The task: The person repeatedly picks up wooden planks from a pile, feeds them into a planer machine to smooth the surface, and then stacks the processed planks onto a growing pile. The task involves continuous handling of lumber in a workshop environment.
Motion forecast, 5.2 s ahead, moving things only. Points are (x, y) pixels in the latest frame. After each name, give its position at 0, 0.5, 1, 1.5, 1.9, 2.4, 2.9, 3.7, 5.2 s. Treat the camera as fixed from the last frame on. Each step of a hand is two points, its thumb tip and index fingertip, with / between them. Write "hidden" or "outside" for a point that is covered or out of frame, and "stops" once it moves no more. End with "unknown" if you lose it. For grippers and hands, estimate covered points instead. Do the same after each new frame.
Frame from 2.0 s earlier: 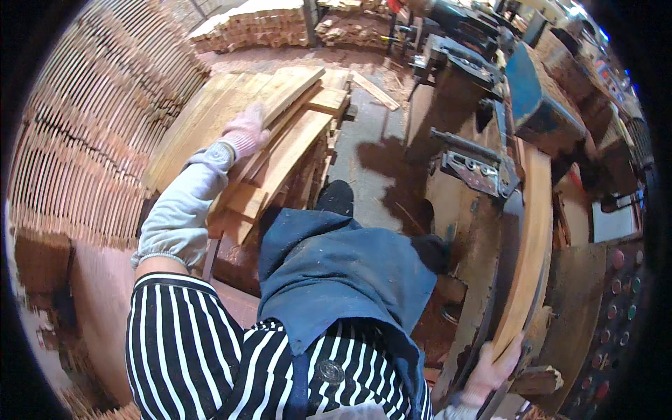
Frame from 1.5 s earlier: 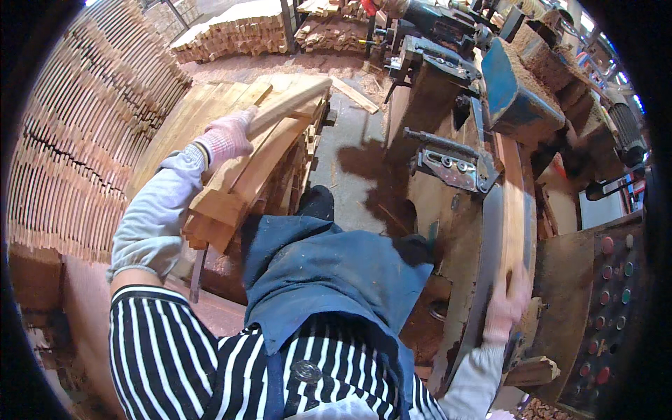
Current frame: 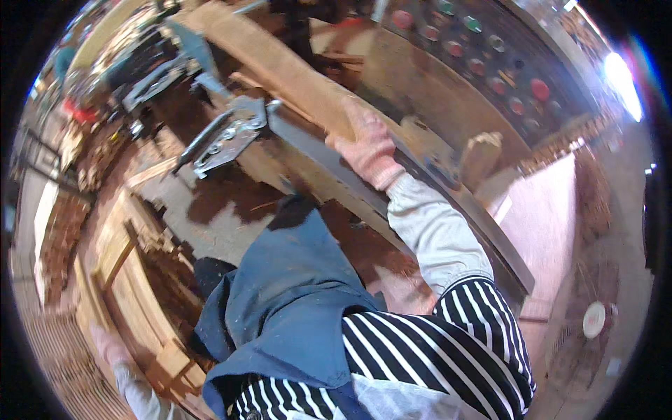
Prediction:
curved wooden plank: (289, 76) (335, 133) (250, 113) hidden hidden hidden hidden hidden hidden
curved wooden plank: (97, 307) (103, 309) (108, 304) (398, 173) (293, 99) hidden hidden hidden hidden
curved wooden plank: (87, 307) (97, 313) (117, 264) (425, 167) (326, 35) (288, 119) (293, 99) (235, 84) hidden
curved wooden plank: (104, 375) (104, 375) (104, 375) (104, 375) (104, 375) (95, 347) (102, 343) (392, 159) hidden
curved wooden plank: (102, 383) (102, 383) (102, 383) (99, 360) (98, 347) (96, 347) (109, 344) (403, 142) (315, 116)
curved wooden plank: (104, 367) (104, 367) (104, 367) (104, 367) (104, 367) (104, 367) (104, 367) (104, 367) (137, 327)
curved wooden plank: (171, 359) (171, 359) (171, 359) (171, 359) (171, 359) (171, 359) (171, 359) (171, 359) (142, 349)
left hand: (111, 329)/(93, 319) (119, 336)/(98, 328) (195, 221)/(193, 197) (109, 274)/(94, 265) (109, 355)/(104, 363) (106, 339)/(112, 347) (107, 322)/(110, 322) (238, 154)/(209, 139) (103, 327)/(110, 320)
right hand: (336, 141)/(351, 103) (407, 196)/(403, 176) (291, 191)/(247, 146) (458, 243)/(470, 210) (364, 119)/(383, 86) (382, 195)/(386, 152) (344, 142)/(344, 118) (440, 238)/(453, 202) (354, 134)/(351, 111)

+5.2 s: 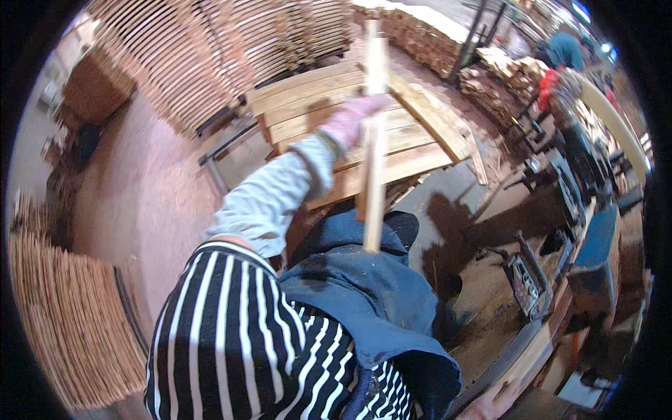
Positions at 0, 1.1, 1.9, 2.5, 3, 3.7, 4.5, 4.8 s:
curved wooden plank: (375, 142) (535, 352) (568, 296) hidden hidden hidden hidden hidden
curved wooden plank: (365, 152) (581, 385) (495, 389) (552, 331) hidden hidden hidden hidden
curved wooden plank: (420, 110) (411, 120) (406, 153) (517, 225) (491, 409) (542, 360) (551, 322) hidden
curved wooden plank: (399, 168) (399, 168) (411, 164) (501, 222) (491, 388) (558, 313) hidden hidden
curved wooden plank: hidden hidden (387, 142) (387, 142) (387, 142) (395, 128) (448, 193) (541, 286)
curved wooden plank: hidden hidden (364, 123) (364, 123) (364, 123) (387, 112) (460, 183) (558, 292)
left hand: (385, 102)/(387, 111) (427, 121)/(413, 103) (371, 182)/(385, 142) (517, 241)/(518, 223) (443, 191)/(453, 156) (362, 133)/(377, 105) (476, 180)/(471, 180) (543, 287)/(555, 261)
right hand: (502, 384)/(518, 380) (503, 405)/(522, 419) outside (511, 324)/(537, 310) outside (462, 415)/(491, 414) (519, 347)/(537, 339) (470, 362)/(514, 357)

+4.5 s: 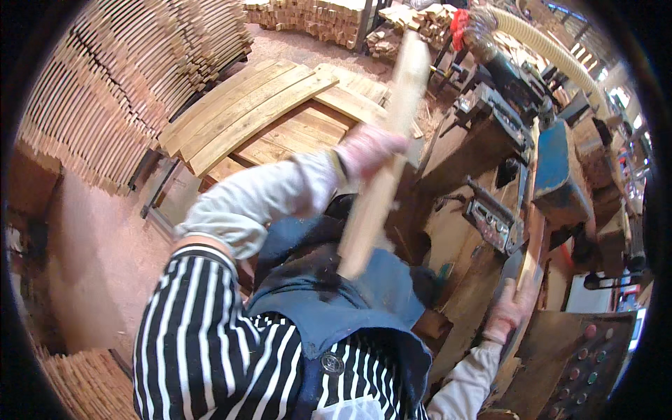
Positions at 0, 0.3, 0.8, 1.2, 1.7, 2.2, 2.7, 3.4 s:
curved wooden plank: (380, 168) (508, 225) (497, 324) (531, 254) hidden hidden hidden hidden
curved wooden plank: (391, 152) (527, 225) (517, 353) (576, 245) (490, 328) (532, 262) hidden hidden
curved wooden plank: (223, 108) (223, 108) (223, 108) (223, 108) (261, 94) (302, 99) (511, 275) (521, 279)
curved wooden plank: (210, 103) (210, 103) (210, 103) (238, 88) (253, 84) (327, 87) (517, 276) (576, 262)
left hand: (407, 144)/(401, 145) (510, 226)/(514, 196) (227, 84)/(214, 80) (230, 102)/(222, 101) (253, 105)/(249, 108) (294, 66)/(295, 70) (528, 265)/(519, 266) (271, 123)/(255, 113)
right hand: (507, 285)/(522, 271) (462, 318)/(505, 298) (456, 402)/(486, 403) (523, 300)/(550, 299) (448, 397)/(470, 390) (514, 292)/(529, 284) (446, 368)/(495, 356) (516, 326)/(541, 330)

